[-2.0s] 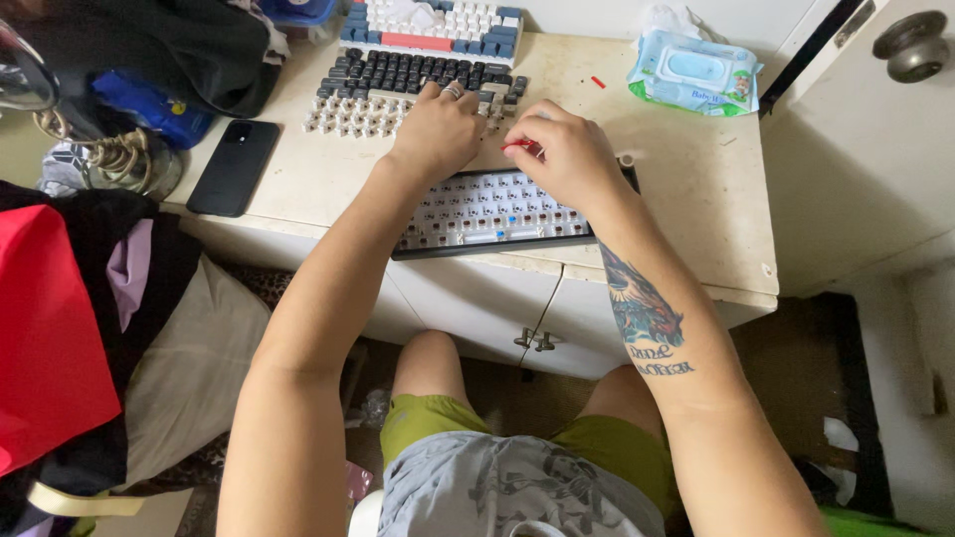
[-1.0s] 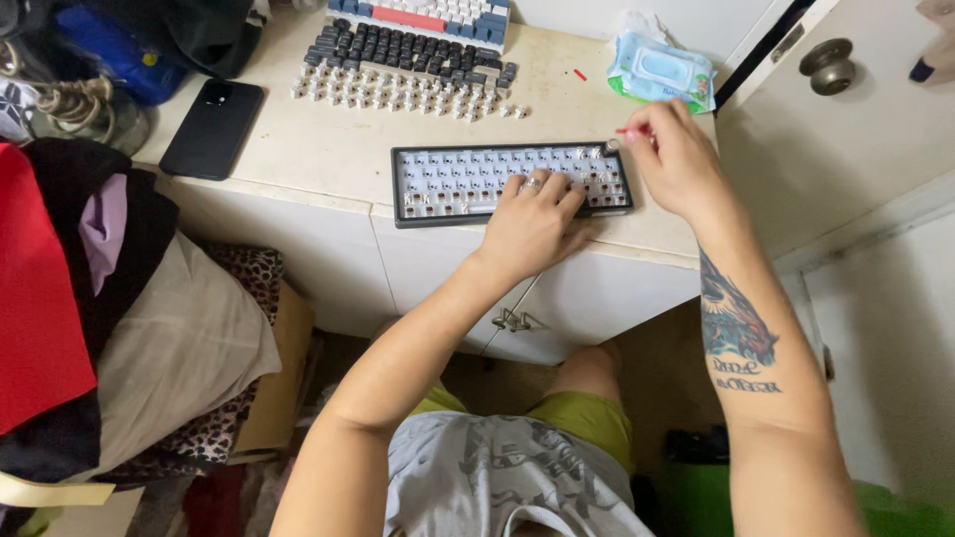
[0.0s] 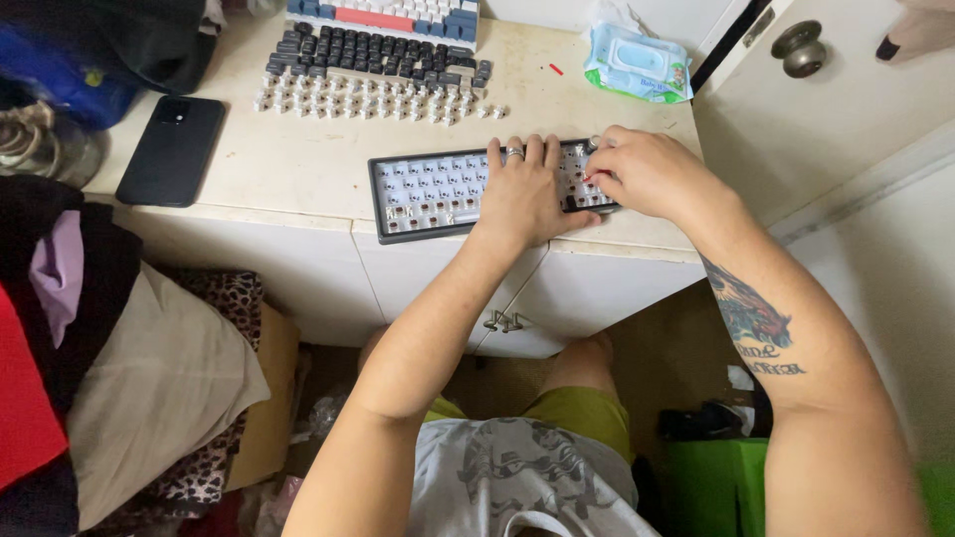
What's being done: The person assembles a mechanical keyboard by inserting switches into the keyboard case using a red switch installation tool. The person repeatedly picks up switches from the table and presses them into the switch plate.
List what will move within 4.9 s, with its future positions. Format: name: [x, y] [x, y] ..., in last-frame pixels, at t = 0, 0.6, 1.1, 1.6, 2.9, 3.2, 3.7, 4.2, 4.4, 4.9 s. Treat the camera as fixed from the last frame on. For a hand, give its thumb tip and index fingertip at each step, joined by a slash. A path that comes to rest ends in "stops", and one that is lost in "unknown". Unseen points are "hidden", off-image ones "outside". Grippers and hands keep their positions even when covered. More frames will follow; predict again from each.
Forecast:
red switch puller tool: [592, 179] [582, 155] [579, 152] [585, 153] [582, 154] [579, 156] [580, 157] [584, 153] stops

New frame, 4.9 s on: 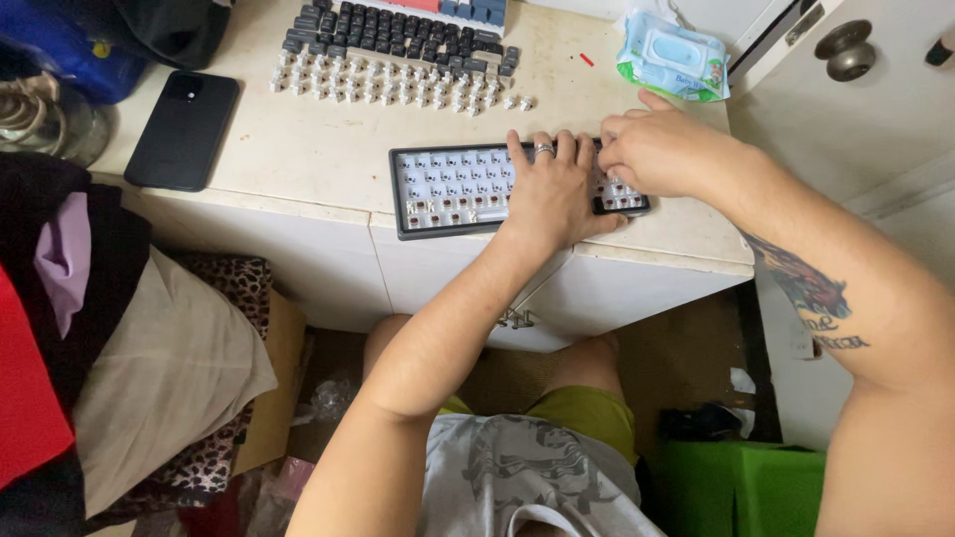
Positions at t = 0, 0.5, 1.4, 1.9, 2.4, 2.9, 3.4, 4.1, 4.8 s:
red switch puller tool: [618, 157] [622, 160] [607, 150] [611, 150] [614, 149] [618, 149] [613, 161] [587, 119] [632, 101]
white keyboard switch: hidden [616, 173] hidden hidden hidden [606, 149] [590, 153] [506, 94] hidden
left hand: [620, 228]/[579, 136] [620, 226]/[580, 134] [620, 226]/[578, 133] [618, 226]/[578, 132] [617, 227]/[577, 135] [619, 226]/[576, 133] [589, 167]/[588, 146] [508, 100]/[503, 92] [481, 109]/[471, 108]
right hand: [618, 176]/[616, 176] [628, 166]/[624, 164] [614, 179]/[614, 174] [623, 186]/[624, 178] [614, 178]/[617, 177] [616, 155]/[616, 146] [610, 170]/[611, 151] [576, 119]/[577, 109] [624, 95]/[625, 89]

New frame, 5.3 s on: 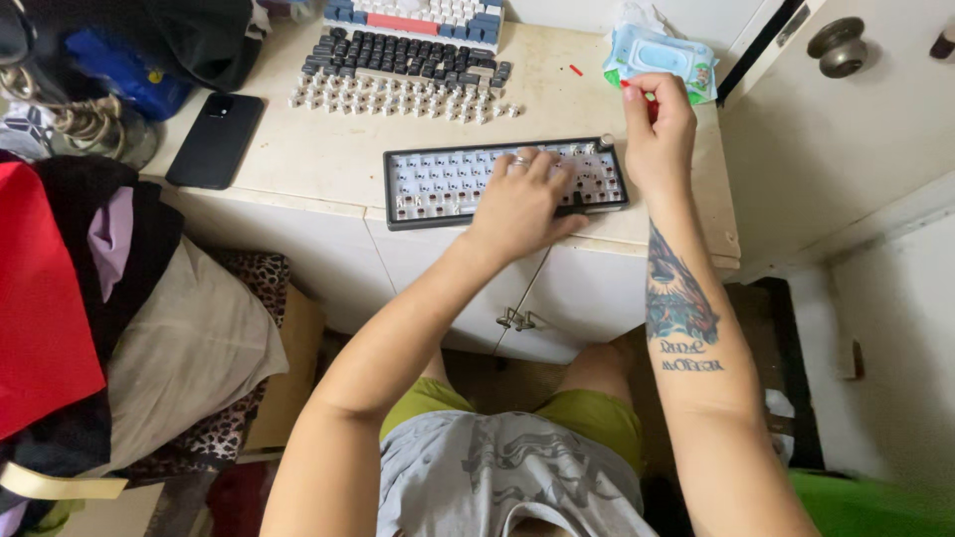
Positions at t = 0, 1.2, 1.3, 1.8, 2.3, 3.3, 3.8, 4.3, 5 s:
red switch puller tool: [639, 97] [631, 179] [632, 179] [621, 159] [620, 159] [624, 153] [619, 158] [622, 161] [617, 181]
left hand: [583, 222]/[564, 165] [617, 229]/[576, 142] [619, 225]/[574, 142] [618, 225]/[576, 143] [620, 226]/[587, 144] [620, 224]/[603, 149] [621, 224]/[603, 148] [620, 225]/[600, 148] [578, 210]/[573, 185]
right hand: [629, 88]/[630, 90] [626, 187]/[631, 180] [625, 187]/[629, 183] [625, 185]/[626, 182] [627, 187]/[630, 182] [629, 179]/[627, 178] [626, 184]/[627, 182] [627, 186]/[628, 181] [618, 186]/[612, 173]

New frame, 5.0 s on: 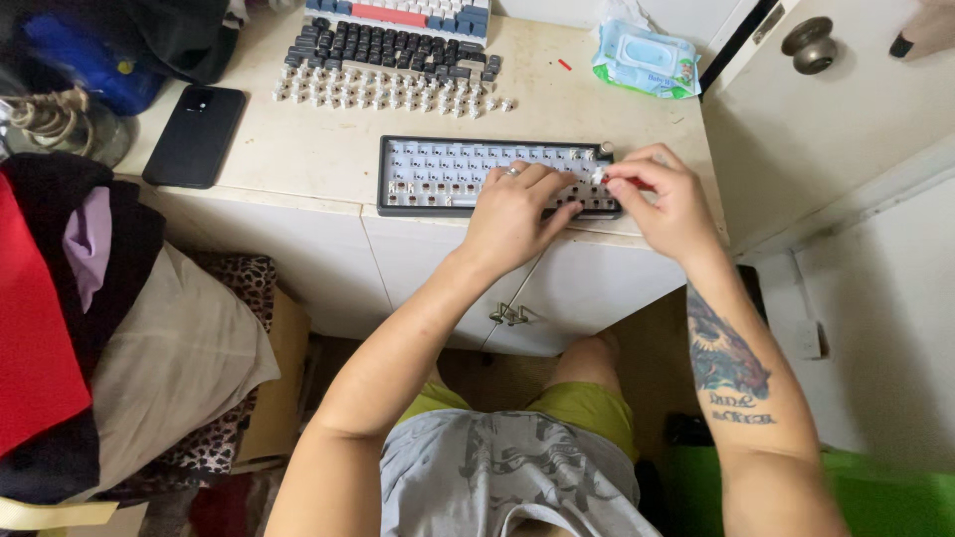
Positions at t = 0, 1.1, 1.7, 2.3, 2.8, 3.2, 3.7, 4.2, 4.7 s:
black keyboard case with white switch plate: [500, 176] [536, 179] [536, 179] [536, 179] [536, 179] [536, 179] [542, 183] [524, 186] [590, 157]
red switch puller tool: [613, 179] [548, 191] [552, 186] [554, 188] [554, 186] [554, 189] [552, 193] [547, 196] [582, 160]
white keyboard switch: [598, 175] [515, 115] hidden hidden hidden hidden hidden hidden hidden
left hand: [575, 208]/[569, 183] [515, 123]/[511, 113] [498, 113]/[486, 117] [493, 114]/[480, 117] [497, 113]/[487, 109] [494, 114]/[492, 106] [468, 208]/[446, 126] [430, 241]/[419, 128] [537, 218]/[495, 113]
right hand: [614, 184]/[607, 171] [548, 194]/[551, 186] [550, 190]/[554, 182] [551, 189]/[554, 182] [550, 188]/[553, 180] [550, 190]/[553, 182] [548, 194]/[551, 188] [545, 200]/[549, 192] [578, 164]/[579, 153]

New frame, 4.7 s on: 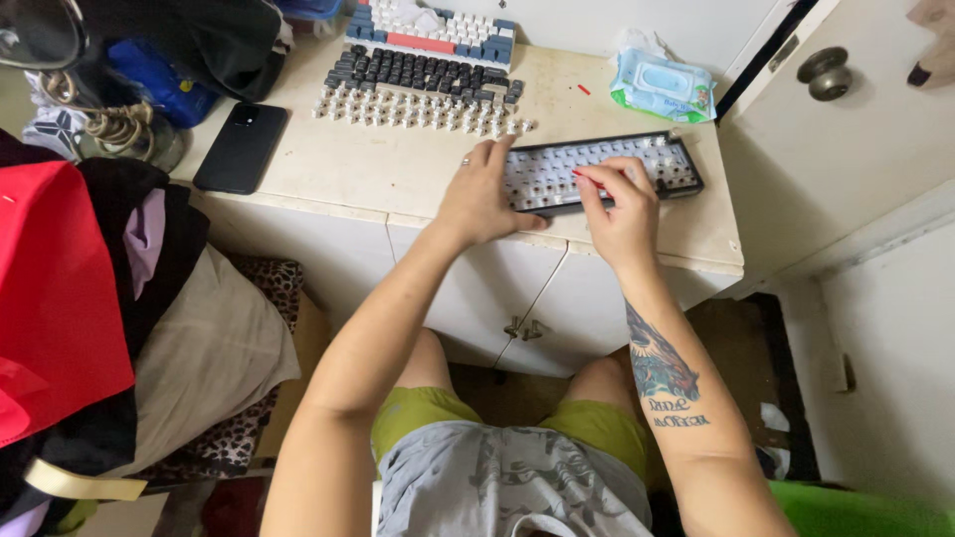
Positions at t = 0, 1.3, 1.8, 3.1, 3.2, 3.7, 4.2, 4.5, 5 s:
red switch puller tool: [585, 176] [540, 190] [538, 191] [540, 192] [540, 192] [538, 192] hidden hidden hidden
left hand: [543, 231]/[506, 132] [546, 218]/[504, 139] [545, 220]/[505, 140] [546, 221]/[504, 140] [546, 220]/[503, 140] [546, 220]/[504, 140] [544, 219]/[523, 153] [545, 219]/[525, 168] [544, 219]/[526, 168]
right hand: [581, 179]/[582, 169] [544, 194]/[546, 187] [548, 195]/[549, 188] [549, 195]/[549, 189] [548, 194]/[546, 188] [545, 197]/[540, 190] [546, 192]/[556, 187] [543, 195]/[549, 188] [546, 191]/[545, 187]

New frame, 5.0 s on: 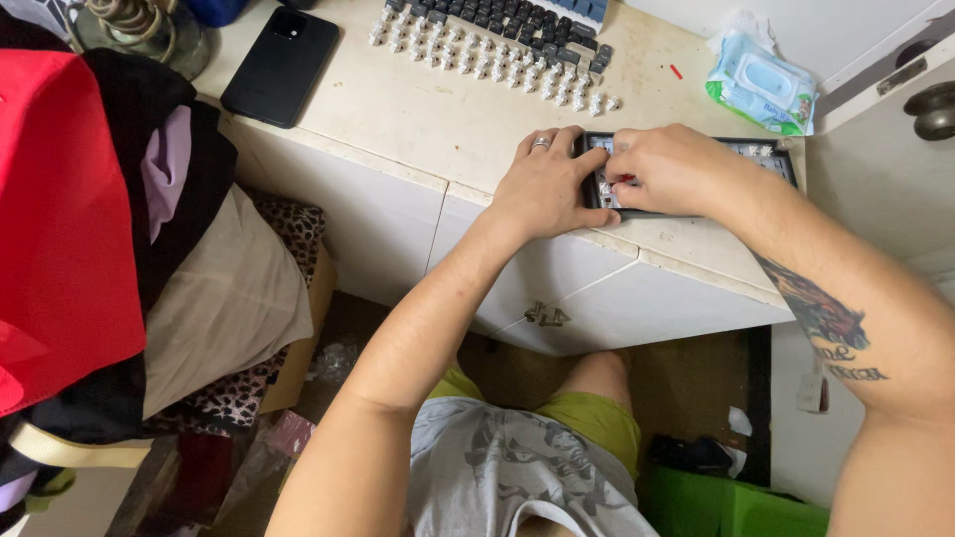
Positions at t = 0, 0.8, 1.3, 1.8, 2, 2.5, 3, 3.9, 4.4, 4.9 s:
red switch puller tool: hidden hidden hidden hidden hidden [617, 186] [719, 178] [698, 226] [660, 186] [663, 194]
left hand: [613, 226]/[603, 162] [612, 227]/[603, 162] [612, 226]/[605, 160] [613, 225]/[603, 160] [610, 226]/[602, 162] [607, 225]/[596, 156] [611, 234]/[595, 132] [606, 236]/[603, 145] [634, 211]/[633, 172] [623, 193]/[622, 184]
right hand: [621, 195]/[618, 188] [617, 194]/[622, 190] [619, 197]/[629, 193] [620, 198]/[629, 195] [617, 196]/[625, 193] [618, 194]/[616, 186] [712, 181]/[708, 172] [684, 225]/[686, 226] [653, 189]/[657, 181] [640, 197]/[666, 193]

